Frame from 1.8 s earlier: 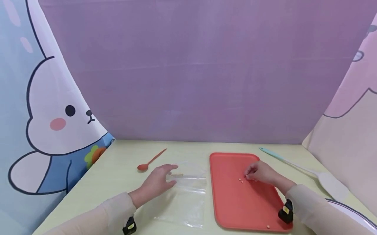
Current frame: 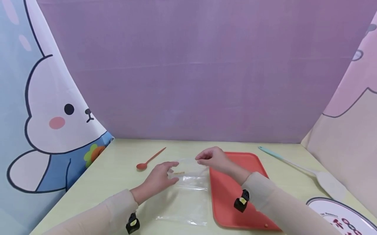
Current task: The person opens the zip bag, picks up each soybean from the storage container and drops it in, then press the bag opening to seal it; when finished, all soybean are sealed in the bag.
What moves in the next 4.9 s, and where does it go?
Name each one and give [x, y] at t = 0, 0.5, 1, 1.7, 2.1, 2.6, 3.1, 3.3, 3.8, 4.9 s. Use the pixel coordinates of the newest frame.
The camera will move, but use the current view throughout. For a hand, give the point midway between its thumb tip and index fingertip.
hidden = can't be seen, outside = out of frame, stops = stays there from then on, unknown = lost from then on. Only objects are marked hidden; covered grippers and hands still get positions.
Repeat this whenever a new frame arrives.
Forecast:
soybean: [241, 181] [241, 181] [241, 181] [240, 181] [241, 180] [238, 169] [219, 163] [210, 163] [198, 163] hidden
right hand: [196, 161] [208, 157] [230, 164] [239, 181] [241, 180] [237, 170] [217, 164] [209, 164] [197, 164] [234, 175]

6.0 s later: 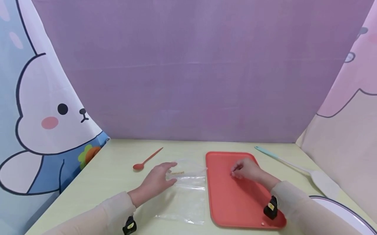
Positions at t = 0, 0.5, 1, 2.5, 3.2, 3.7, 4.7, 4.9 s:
soybean: [232, 173] [222, 162] [205, 160] hidden hidden hidden hidden hidden
soybean: [263, 224] [263, 224] [263, 224] [263, 224] [263, 224] [261, 223] [249, 198] [238, 185]
right hand: [231, 173] [220, 163] [204, 160] [241, 181] [258, 216] [260, 222] [248, 198] [236, 185]

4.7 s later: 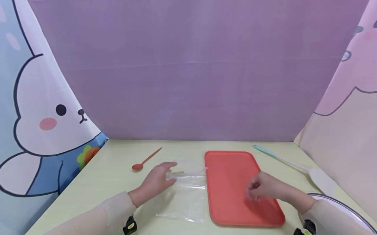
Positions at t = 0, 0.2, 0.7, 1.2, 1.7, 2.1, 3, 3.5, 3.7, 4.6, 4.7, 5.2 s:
clear plastic zip bag: [184, 189] [184, 189] [185, 189] [184, 189] [183, 188] [183, 187] [183, 182] [183, 181] [182, 180] [182, 180] [182, 180] [185, 182]
soybean: [248, 196] [237, 183] [202, 159] [199, 158] hidden hidden hidden hidden hidden hidden hidden hidden
left hand: [175, 172] [175, 172] [175, 171] [175, 171] [173, 169] [172, 165] [163, 153] [159, 150] [158, 150] [175, 149] [183, 150] [198, 155]
right hand: [247, 196] [235, 184] [201, 159] [197, 157] [203, 163] [201, 164] [201, 153] [202, 150] [202, 149] [200, 153] stops

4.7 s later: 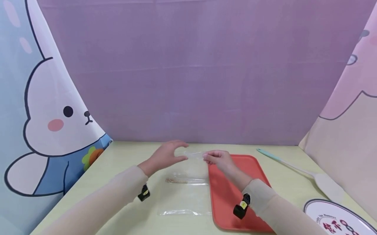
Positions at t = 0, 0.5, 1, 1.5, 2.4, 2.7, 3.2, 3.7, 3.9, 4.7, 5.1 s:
left hand: [187, 152] [202, 158] [201, 160] [196, 158] [180, 156] [175, 156] [166, 156] [162, 155] stops

